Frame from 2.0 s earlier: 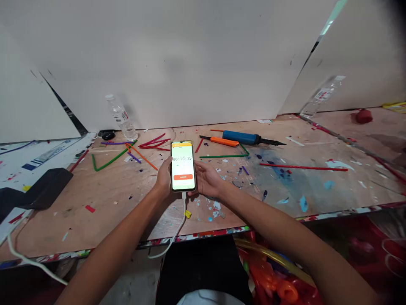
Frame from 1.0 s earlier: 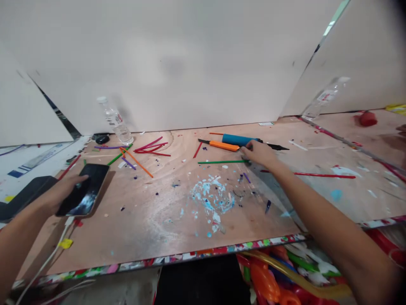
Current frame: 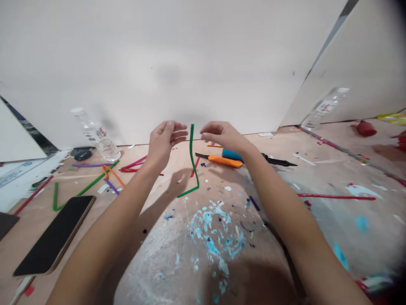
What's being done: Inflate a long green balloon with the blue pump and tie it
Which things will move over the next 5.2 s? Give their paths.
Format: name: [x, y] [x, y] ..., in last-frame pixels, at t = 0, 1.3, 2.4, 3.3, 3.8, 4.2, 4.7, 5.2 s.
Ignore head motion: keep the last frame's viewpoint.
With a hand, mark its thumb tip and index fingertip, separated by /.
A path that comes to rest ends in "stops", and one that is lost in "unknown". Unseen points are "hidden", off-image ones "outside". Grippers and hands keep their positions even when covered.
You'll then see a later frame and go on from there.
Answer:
long green balloon: [196, 174] [163, 172] [180, 175] [182, 179] [161, 179] [158, 181] hidden hidden
blue hand pump: [241, 157] hidden [249, 104] [252, 99] [199, 225] [166, 236] hidden hidden
left hand: [176, 122]/[183, 129] [163, 135]/[166, 132] [187, 161]/[189, 162] [188, 161]/[190, 161] [176, 144]/[180, 137] [178, 143]/[183, 137] [177, 183]/[173, 161] [178, 202]/[172, 186]

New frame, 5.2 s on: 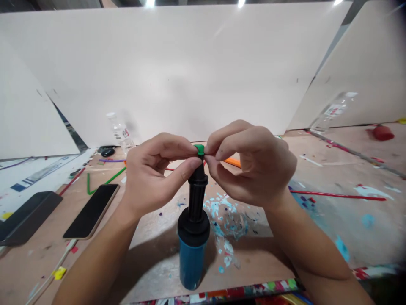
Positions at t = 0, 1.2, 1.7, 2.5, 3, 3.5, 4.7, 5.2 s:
long green balloon: [200, 150] [197, 160] [196, 172] [193, 164] [206, 183] hidden [181, 115] [179, 129]
blue hand pump: [193, 233] [184, 251] [178, 261] [180, 260] [170, 243] [177, 202] [194, 197] [189, 208]
left hand: [201, 159]/[196, 152] [185, 169]/[194, 168] [178, 177]/[192, 181] [190, 175]/[190, 185] [196, 155]/[202, 178] [158, 131]/[159, 137] [181, 141]/[181, 145] [183, 145]/[181, 154]
right hand: [209, 164]/[218, 165] [205, 176]/[232, 187] [207, 185]/[243, 220] [207, 183]/[222, 206] [200, 152]/[202, 156] [166, 172]/[167, 165] [180, 174]/[181, 185] [176, 182]/[176, 193]

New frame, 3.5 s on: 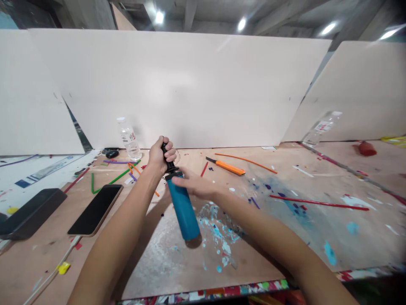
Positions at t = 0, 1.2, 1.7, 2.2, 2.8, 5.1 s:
long green balloon: hidden [186, 123] [184, 136] [165, 130] [166, 124] [181, 80]
blue hand pump: [181, 202] [196, 199] [190, 209] [183, 212] [181, 225] [188, 205]
left hand: [166, 136]/[167, 142] [185, 146]/[185, 150] [187, 150]/[185, 158] [174, 142]/[169, 152] [166, 147]/[163, 151] [178, 149]/[183, 150]
right hand: [173, 174]/[172, 168] [184, 177]/[184, 187] [180, 184]/[179, 195] [169, 194]/[170, 198] [167, 200]/[167, 207] [175, 185]/[175, 190]

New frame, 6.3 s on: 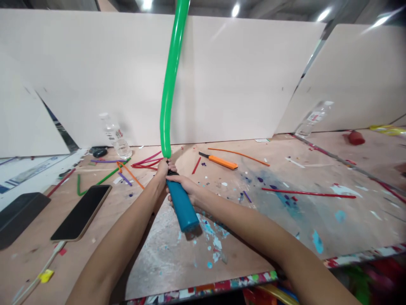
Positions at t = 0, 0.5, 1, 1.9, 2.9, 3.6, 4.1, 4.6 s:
long green balloon: hidden hidden [179, 61] [178, 66] [262, 104] [219, 130] [259, 98] [279, 71]
blue hand pump: [180, 201] [183, 202] [186, 203] [247, 155] [261, 165] stops

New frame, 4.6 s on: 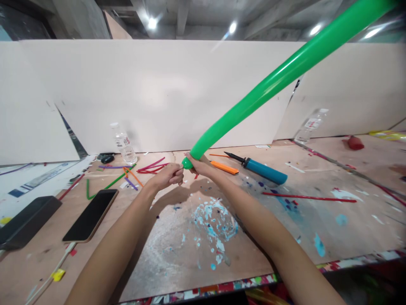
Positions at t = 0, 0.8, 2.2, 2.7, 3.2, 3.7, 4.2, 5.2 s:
long green balloon: [270, 86] [272, 91] [262, 91] [266, 94] [274, 98] [253, 86] [256, 99] [238, 123]
left hand: [183, 168]/[176, 175] [181, 166]/[177, 176] [191, 169]/[186, 165] [187, 165]/[185, 169] [190, 165]/[187, 165] [187, 167]/[184, 174] [184, 155]/[188, 164] [184, 158]/[178, 167]
right hand: [184, 153]/[191, 166] [186, 157]/[192, 161] [183, 160]/[182, 157] unknown

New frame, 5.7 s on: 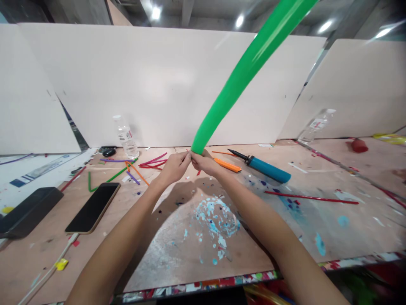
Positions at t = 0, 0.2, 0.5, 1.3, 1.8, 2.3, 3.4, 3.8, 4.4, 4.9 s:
long green balloon: [246, 69] [252, 75] [249, 73] [282, 88] [273, 79] [289, 110] [181, 68] [90, 96] [277, 79] [287, 143]
left hand: [191, 155]/[186, 165] [191, 156]/[188, 166] [191, 161]/[186, 170] [192, 154]/[191, 159] [189, 162]/[193, 159] [191, 150]/[195, 144] [185, 152]/[186, 152] [188, 157]/[189, 150] [190, 161]/[192, 156] [181, 150]/[182, 142]
right hand: [186, 151]/[195, 159] [186, 152]/[194, 160] [186, 152]/[194, 162] [193, 142]/[200, 154] [192, 145]/[199, 155] [193, 144]/[195, 155] [183, 158]/[186, 158] [187, 159]/[186, 148] [193, 146]/[196, 147] [199, 144]/[198, 141]

